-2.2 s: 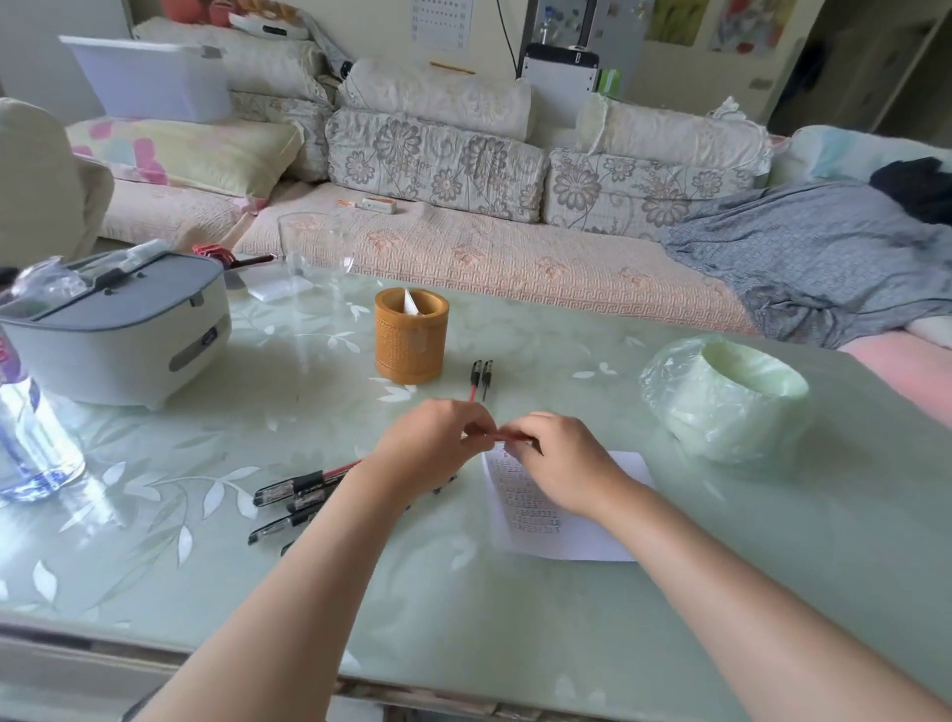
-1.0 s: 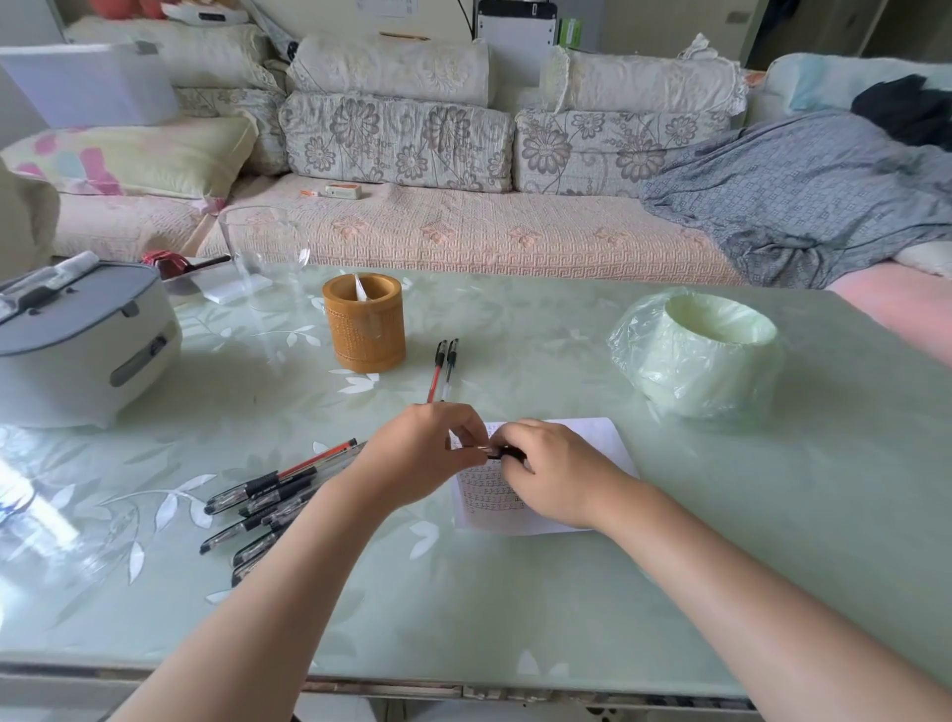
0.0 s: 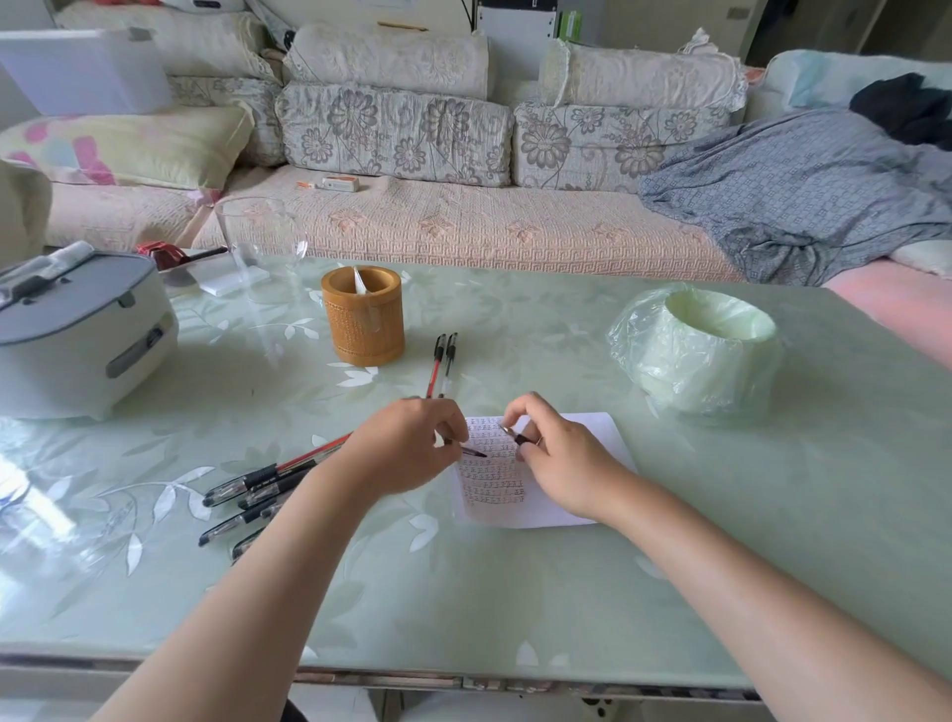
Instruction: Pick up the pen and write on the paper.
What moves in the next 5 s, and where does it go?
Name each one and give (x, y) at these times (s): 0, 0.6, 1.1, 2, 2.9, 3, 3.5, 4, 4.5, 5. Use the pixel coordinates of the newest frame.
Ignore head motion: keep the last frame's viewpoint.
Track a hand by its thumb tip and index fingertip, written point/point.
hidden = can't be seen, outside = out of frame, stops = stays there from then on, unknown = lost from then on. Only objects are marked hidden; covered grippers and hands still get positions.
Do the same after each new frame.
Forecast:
red gel pen with black cap: (527, 442) (545, 434) (543, 483) (542, 487) (544, 489) (543, 489) (548, 476) (551, 437) (515, 427) (509, 440)
left hand: (458, 446)/(466, 439) (467, 491)/(478, 448) (476, 497)/(481, 447) (481, 497)/(484, 441) (480, 495)/(483, 440) (481, 497)/(484, 440) (481, 498)/(484, 442) (465, 469)/(466, 455) (442, 415)/(457, 423) (469, 432)/(474, 445)
right hand: (528, 444)/(506, 431) (503, 468)/(485, 472) (487, 507)/(501, 501) (488, 511)/(502, 504) (486, 513)/(500, 507) (486, 514)/(500, 508) (490, 506)/(506, 501) (515, 442)/(489, 422) (514, 435)/(514, 407) (512, 441)/(492, 435)

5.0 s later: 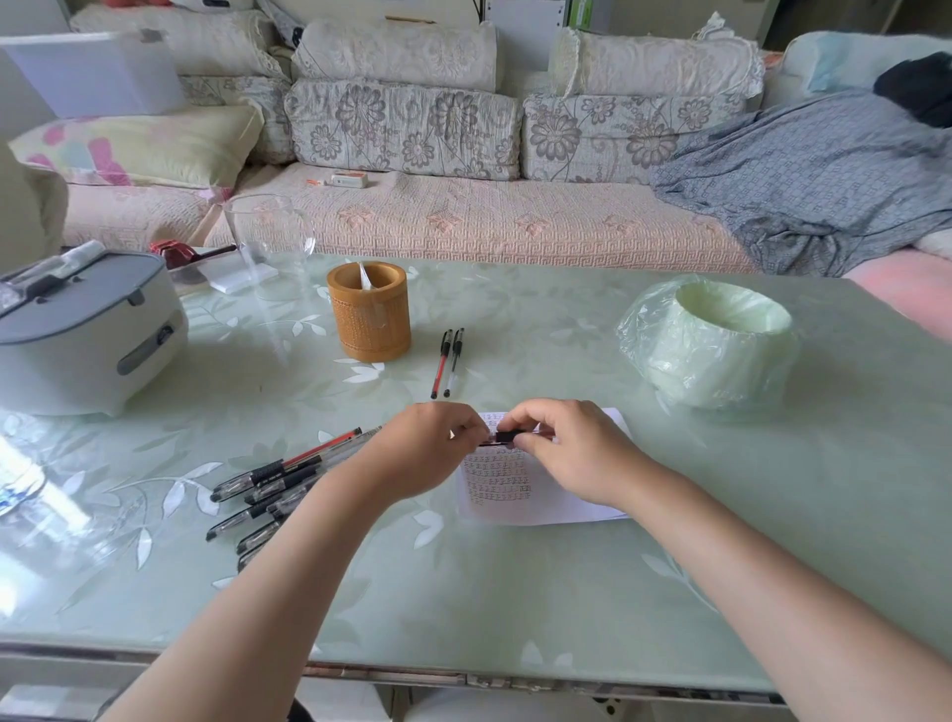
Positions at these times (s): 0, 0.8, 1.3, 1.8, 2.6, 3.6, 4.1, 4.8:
red gel pen with black cap: (515, 436) (509, 432) (492, 399) (464, 354) (463, 363) stops
silver retractable pen: hidden hidden (362, 500) (395, 478) (463, 405) (549, 434) (566, 433) (544, 452)
left hand: (474, 427)/(479, 441) (480, 428)/(486, 435) (405, 459)/(401, 446) (396, 467)/(391, 466) (463, 411)/(453, 421) (491, 468)/(495, 441) (489, 484)/(501, 438) (486, 481)/(497, 426)
right hand: (517, 437)/(497, 431) (500, 451)/(500, 437) (505, 421)/(500, 398) (481, 374)/(488, 367) (484, 406)/(458, 398) (569, 366)/(575, 405) (538, 398)/(514, 380) (492, 491)/(501, 487)

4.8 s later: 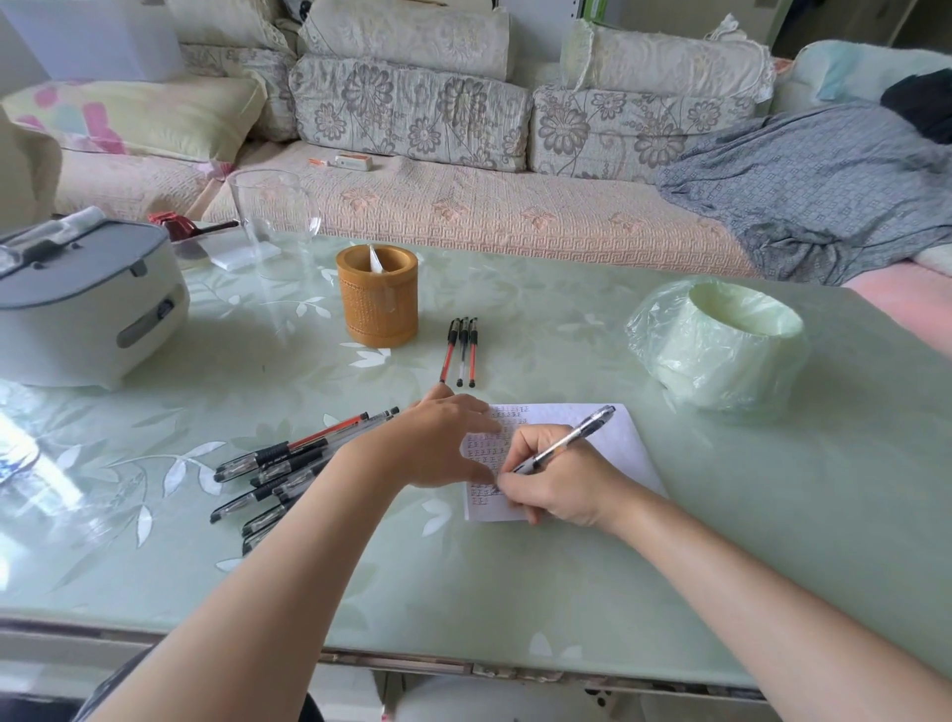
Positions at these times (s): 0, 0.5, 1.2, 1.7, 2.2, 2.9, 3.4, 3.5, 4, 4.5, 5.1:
silver retractable pen: (556, 445) (564, 471) (561, 476) (564, 479) (565, 478) (564, 480) (583, 434) (587, 425) (549, 417) (541, 410) (493, 361)
left hand: (494, 472)/(505, 418) (499, 478)/(505, 417) (500, 480)/(508, 416) (500, 480)/(507, 418) (501, 480)/(508, 417) (500, 481)/(507, 418) (495, 476)/(503, 420) (493, 475)/(501, 421) (493, 475)/(501, 423) (495, 475)/(498, 425) (392, 464)/(382, 444)
right hand: (502, 482)/(512, 479) (504, 493)/(523, 491) (502, 496)/(522, 493) (505, 500)/(524, 496) (505, 500)/(524, 493) (506, 505)/(525, 497) (517, 440)/(520, 443) (542, 404)/(520, 435) (566, 335)/(554, 406) (533, 375)/(527, 390) (476, 361)/(494, 354)

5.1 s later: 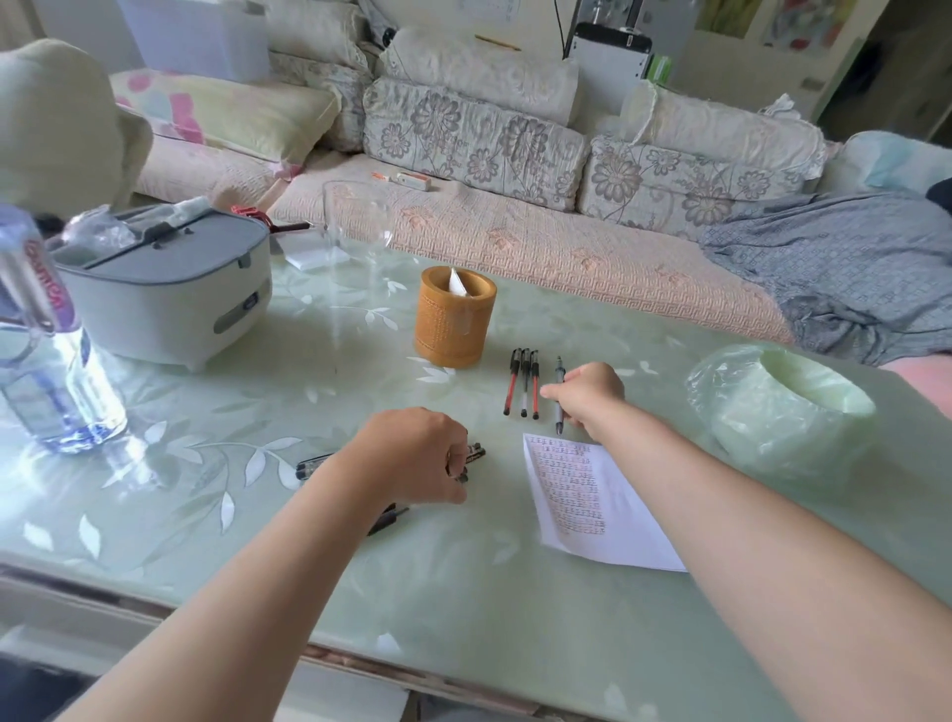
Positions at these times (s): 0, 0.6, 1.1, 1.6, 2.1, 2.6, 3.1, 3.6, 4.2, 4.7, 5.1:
clear white gel pen with black cap: hidden (439, 486) (441, 486) (523, 466) (582, 470) (595, 483) (598, 482) (626, 523) (645, 512) (646, 516) (642, 523)
left hand: (465, 486)/(457, 464) (455, 484)/(446, 472) (433, 527)/(429, 502) (500, 471)/(507, 465) (545, 465)/(557, 467) (570, 481)/(578, 476) (560, 477)/(565, 472) (544, 485)/(567, 465) (559, 510)/(566, 470) (570, 518)/(570, 467) (571, 520)/(571, 467)
right hand: (541, 393)/(561, 390) (516, 398)/(501, 398) (450, 504)/(447, 499) (534, 470)/(516, 454) (579, 467)/(565, 460) (581, 476)/(581, 486) (587, 479)/(572, 472) (615, 480)/(582, 455) (585, 525)/(589, 519) (578, 530)/(598, 529) (576, 534)/(598, 534)

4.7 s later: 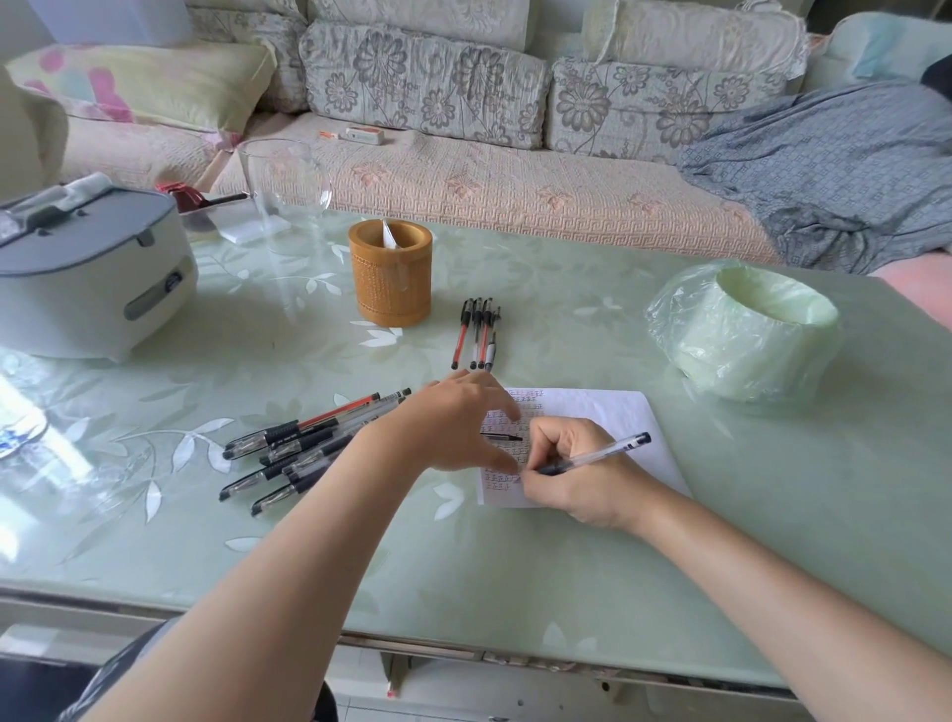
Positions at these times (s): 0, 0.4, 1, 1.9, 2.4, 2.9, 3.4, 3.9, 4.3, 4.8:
clear white gel pen with black cap: (591, 456) (587, 463) (592, 471) (590, 469) (608, 439) (596, 408) (555, 404) (552, 414) (565, 434) (518, 404)
left hand: (519, 466)/(520, 415) (520, 468)/(521, 415) (521, 469)/(520, 417) (520, 468)/(521, 415) (515, 465)/(517, 416) (497, 409)/(503, 417) (483, 393)/(500, 399) (524, 415)/(526, 434) (551, 436)/(550, 444) (479, 375)/(478, 371)
right hand: (525, 477)/(542, 474) (522, 482)/(541, 480) (527, 487)/(544, 481) (523, 488)/(541, 484) (536, 455)/(555, 452) (568, 400)/(542, 369) (553, 407)/(538, 396) (544, 419)/(536, 421) (524, 441)/(585, 447) (532, 412)/(518, 405)

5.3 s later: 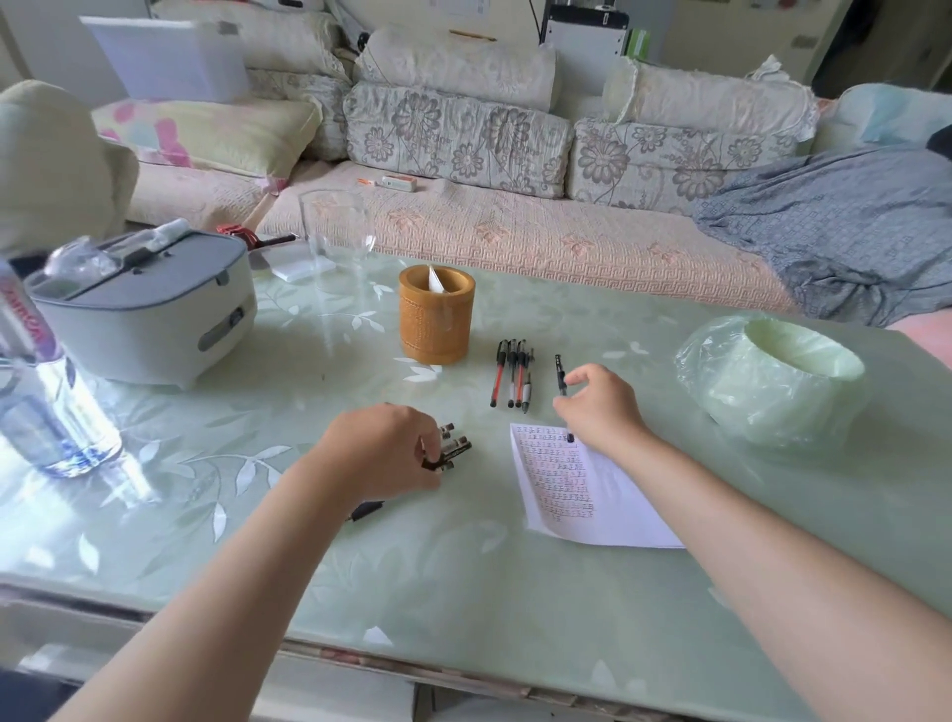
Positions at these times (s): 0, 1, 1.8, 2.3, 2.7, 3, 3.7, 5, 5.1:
clear white gel pen with black cap: (564, 395) (541, 377) stops
clear dark gel pen with black cap: (434, 463) (464, 448) (555, 447) (568, 448) (590, 462) (598, 463) (598, 463) (638, 497) (640, 503)
left hand: (437, 475)/(435, 457) (456, 440)/(458, 436) (539, 450)/(520, 448) (563, 452)/(553, 441) (551, 454)/(560, 446) (567, 458)/(569, 444) (553, 453)/(561, 452) (560, 499)/(561, 454) (564, 500)/(563, 452)
right hand: (562, 397)/(568, 382) (546, 400)/(528, 395) (598, 451)/(590, 453) (594, 447)/(578, 449) (592, 462)/(577, 458) (581, 464)/(577, 456) (569, 450)/(563, 457) (575, 515)/(586, 512) (574, 518)/(591, 516)

